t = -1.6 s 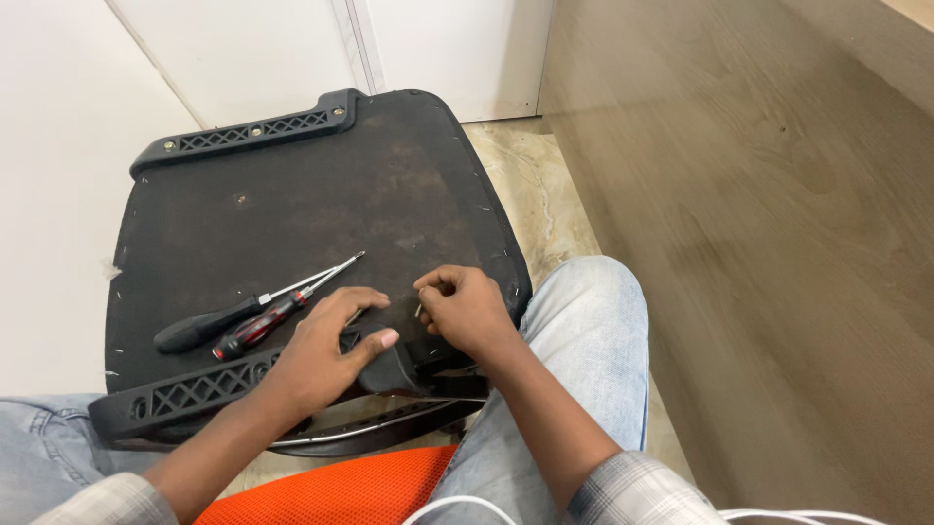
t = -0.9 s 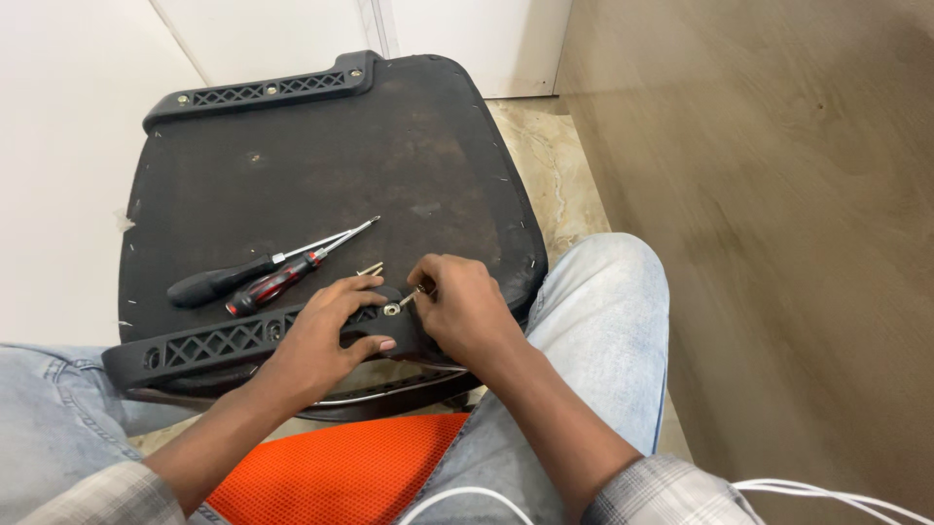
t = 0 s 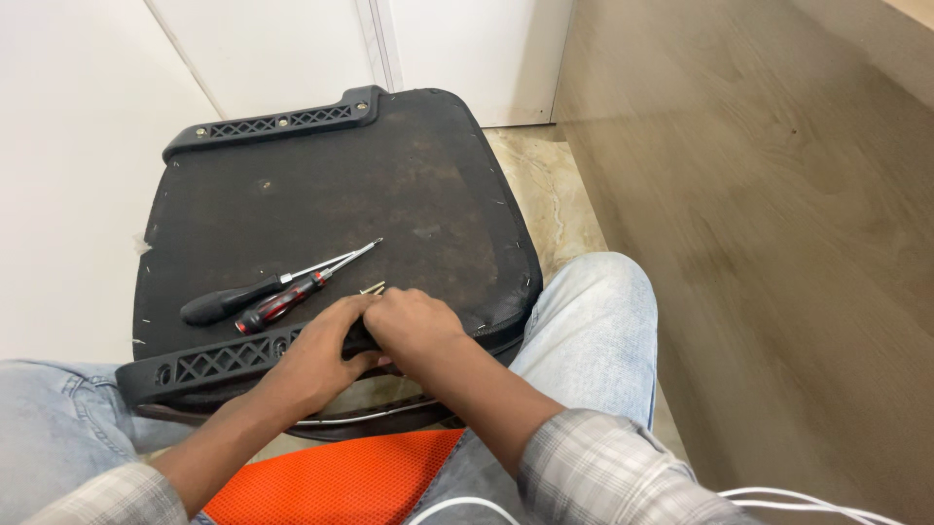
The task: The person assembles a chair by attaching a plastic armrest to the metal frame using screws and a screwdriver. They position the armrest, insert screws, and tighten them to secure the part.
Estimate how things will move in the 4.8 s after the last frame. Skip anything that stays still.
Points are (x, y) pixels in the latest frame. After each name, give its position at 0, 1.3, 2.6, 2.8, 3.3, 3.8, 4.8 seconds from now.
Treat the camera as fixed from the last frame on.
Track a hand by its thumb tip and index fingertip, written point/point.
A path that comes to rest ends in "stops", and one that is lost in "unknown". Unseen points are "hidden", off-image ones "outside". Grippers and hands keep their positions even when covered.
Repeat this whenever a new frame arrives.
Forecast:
black plastic lattice armrest: (255, 353) (259, 348) (258, 350) (258, 349) (262, 348) (249, 352) (287, 334)
long metal screw: (371, 287) (371, 287) (371, 287) (371, 287) (371, 287) (371, 287) (412, 267)
left hand: (389, 358)/(381, 300) (369, 350)/(368, 301) (369, 350)/(368, 297) (369, 352)/(369, 301) (370, 351)/(368, 300) (364, 354)/(351, 298) (315, 362)/(281, 310)
right hand: (399, 362)/(394, 331) (405, 341)/(385, 316) (383, 330)/(388, 307) (391, 322)/(391, 308) (403, 321)/(395, 313) (390, 320)/(395, 306) (358, 252)/(365, 249)

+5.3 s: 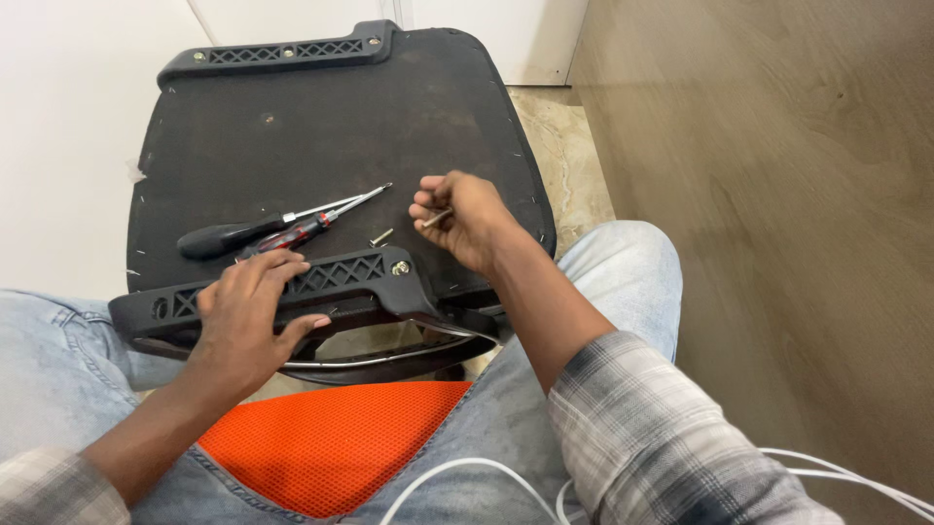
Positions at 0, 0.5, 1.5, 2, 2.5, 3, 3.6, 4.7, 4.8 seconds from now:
black plastic lattice armrest: (289, 286) (235, 305) (232, 315) (227, 314) (228, 312) stops
metal screw: (400, 268) (400, 268) (424, 262) hidden hidden hidden hidden hidden hidden
long metal screw: (436, 217) (389, 184) (387, 193) stops
left hand: (326, 327)/(302, 268) (358, 314)/(341, 254) (354, 315)/(342, 275) (355, 310)/(327, 288) (355, 311)/(328, 279) (356, 308)/(326, 268) stops
right hand: (443, 191)/(424, 187) (388, 234)/(396, 229) (430, 257)/(438, 263) (417, 230)/(410, 237) (404, 230)/(404, 234) (392, 249)/(391, 247) (394, 236)/(384, 237) (389, 251)/(381, 239) (390, 265)/(369, 268)

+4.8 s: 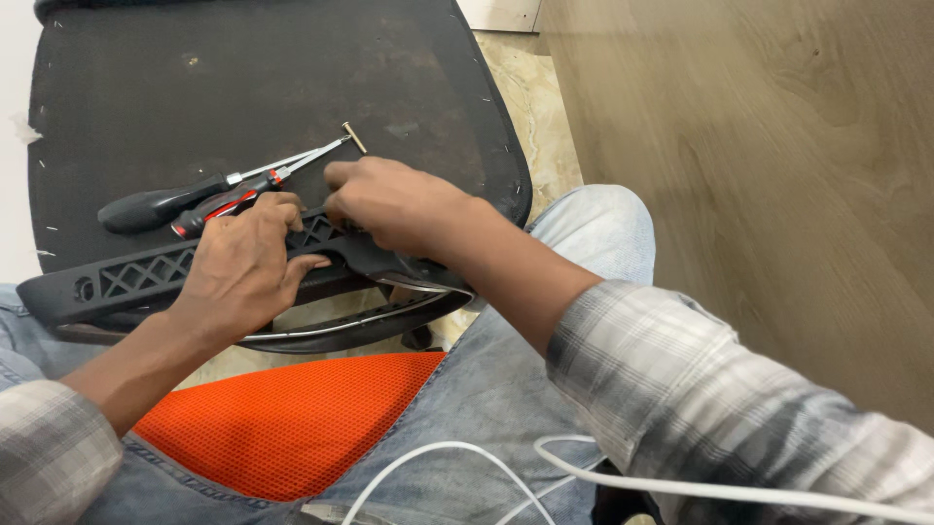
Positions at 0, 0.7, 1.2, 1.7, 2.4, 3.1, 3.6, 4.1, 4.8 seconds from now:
right hand: (359, 221)/(336, 223) (345, 196)/(369, 196) (352, 229)/(385, 240) (382, 239)/(365, 217) (371, 229)/(360, 217) (360, 228)/(360, 208) (379, 228)/(359, 218) (371, 227)/(357, 224) (349, 195)/(346, 196)

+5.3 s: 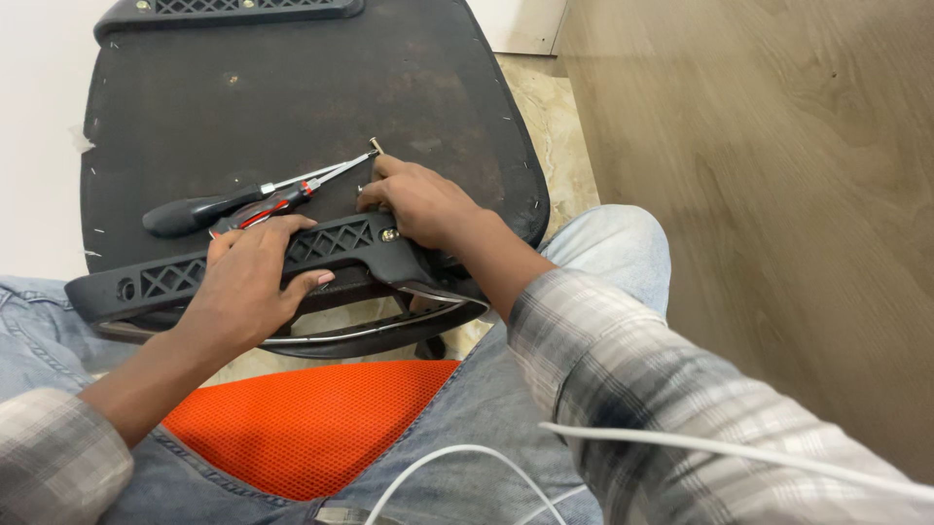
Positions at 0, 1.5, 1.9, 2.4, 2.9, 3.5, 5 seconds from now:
red and black screwdriver: (277, 204) (277, 204) (277, 204) (277, 204) (277, 204) (290, 200) (444, 165)
black plastic lattice armrest: (198, 273) (215, 287) (225, 280) (227, 278) (223, 275) (268, 260) (267, 264)
left hand: (332, 278)/(308, 223) (354, 281)/(341, 232) (355, 280)/(348, 230) (351, 278)/(346, 227) (351, 277)/(343, 226) (255, 208)/(251, 182) (382, 247)/(381, 234)
right hand: (391, 224)/(359, 210) (393, 250)/(381, 250) (412, 249)/(396, 233) (392, 247)/(384, 244) (403, 277)/(388, 249) (403, 182)/(395, 170) (390, 216)/(401, 212)

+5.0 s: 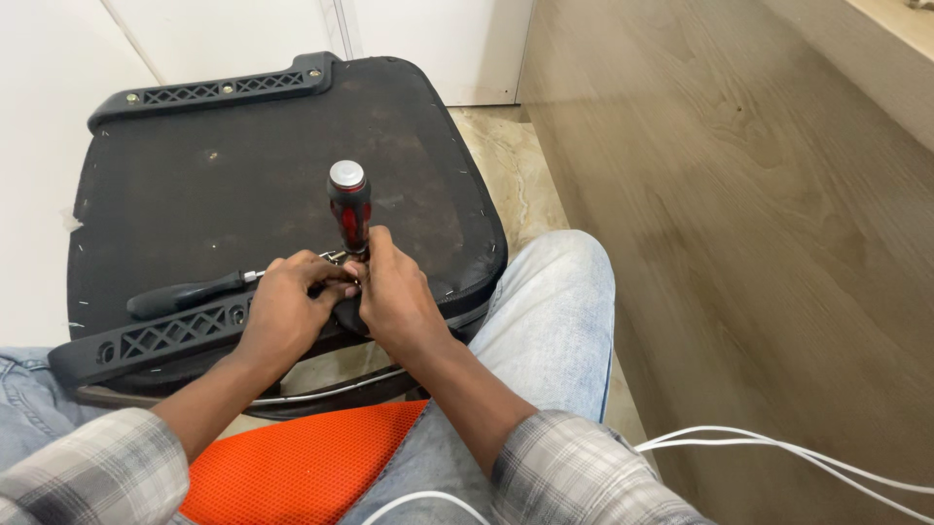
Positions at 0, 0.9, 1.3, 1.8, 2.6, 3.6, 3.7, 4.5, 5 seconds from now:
red and black screwdriver: (352, 216) (331, 216) (314, 231) (340, 231) (341, 235) (404, 184) (408, 188) (386, 164) (349, 159)
black plastic lattice armrest: (233, 316) (243, 317) (247, 315) (244, 322) (246, 315) (251, 303) (249, 308) (270, 302) (278, 283)
left hand: (349, 288)/(348, 275) (347, 291)/(349, 282) (347, 290)/(340, 289) (347, 288)/(342, 288) (352, 283)/(346, 290) (109, 277)/(77, 302) (122, 298)/(103, 316) (123, 293)/(124, 313) (131, 283)/(131, 303)
right hand: (350, 259)/(361, 253) (342, 264)/(360, 267) (340, 264)/(352, 267) (339, 266)/(355, 269) (345, 264)/(357, 265) (432, 228)/(430, 222) (434, 229)/(432, 226) (427, 204)/(426, 203) (402, 190)/(400, 189)

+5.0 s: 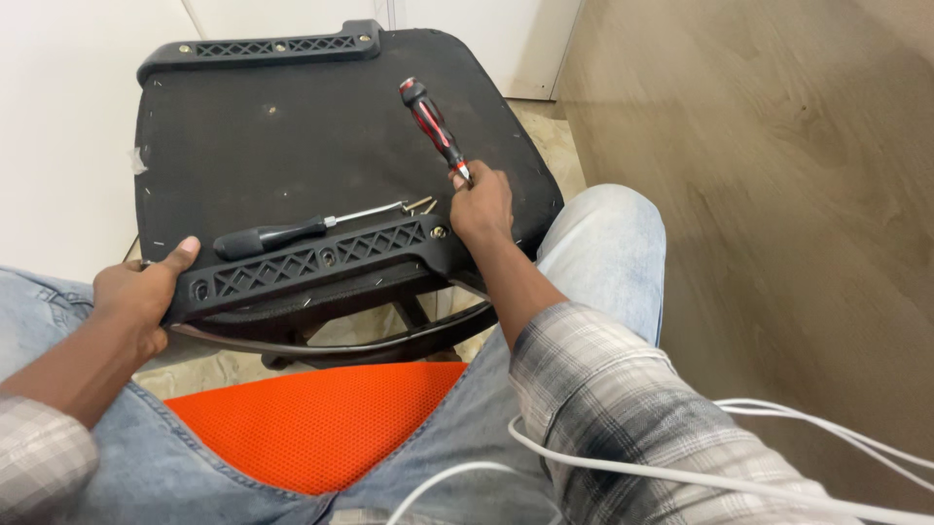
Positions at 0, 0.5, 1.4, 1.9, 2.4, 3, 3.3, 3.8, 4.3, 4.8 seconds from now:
red and black screwdriver: (436, 131) (416, 113) (397, 182) (406, 206) stops
black plastic lattice armrest: (324, 257) (324, 239) (342, 249) (338, 239) (342, 246) (334, 244) (322, 248) (327, 247) (304, 256) (303, 256)
long metal screw: (419, 203) (419, 203) (419, 203) hidden hidden (335, 241) (331, 260) (330, 260) hidden hidden
left hand: (190, 243)/(185, 263) (191, 233)/(186, 245) (264, 304)/(224, 246) (258, 318)/(231, 255) (262, 317)/(235, 262) stops
right hand: (459, 174)/(456, 173) (414, 157)/(410, 163) (445, 181)/(438, 173) (416, 176)/(412, 172) (419, 197)/(412, 194) (345, 208)/(333, 200) (346, 240)/(335, 237) (309, 213)/(348, 222) (308, 252)/(332, 228) (320, 245)/(343, 239)

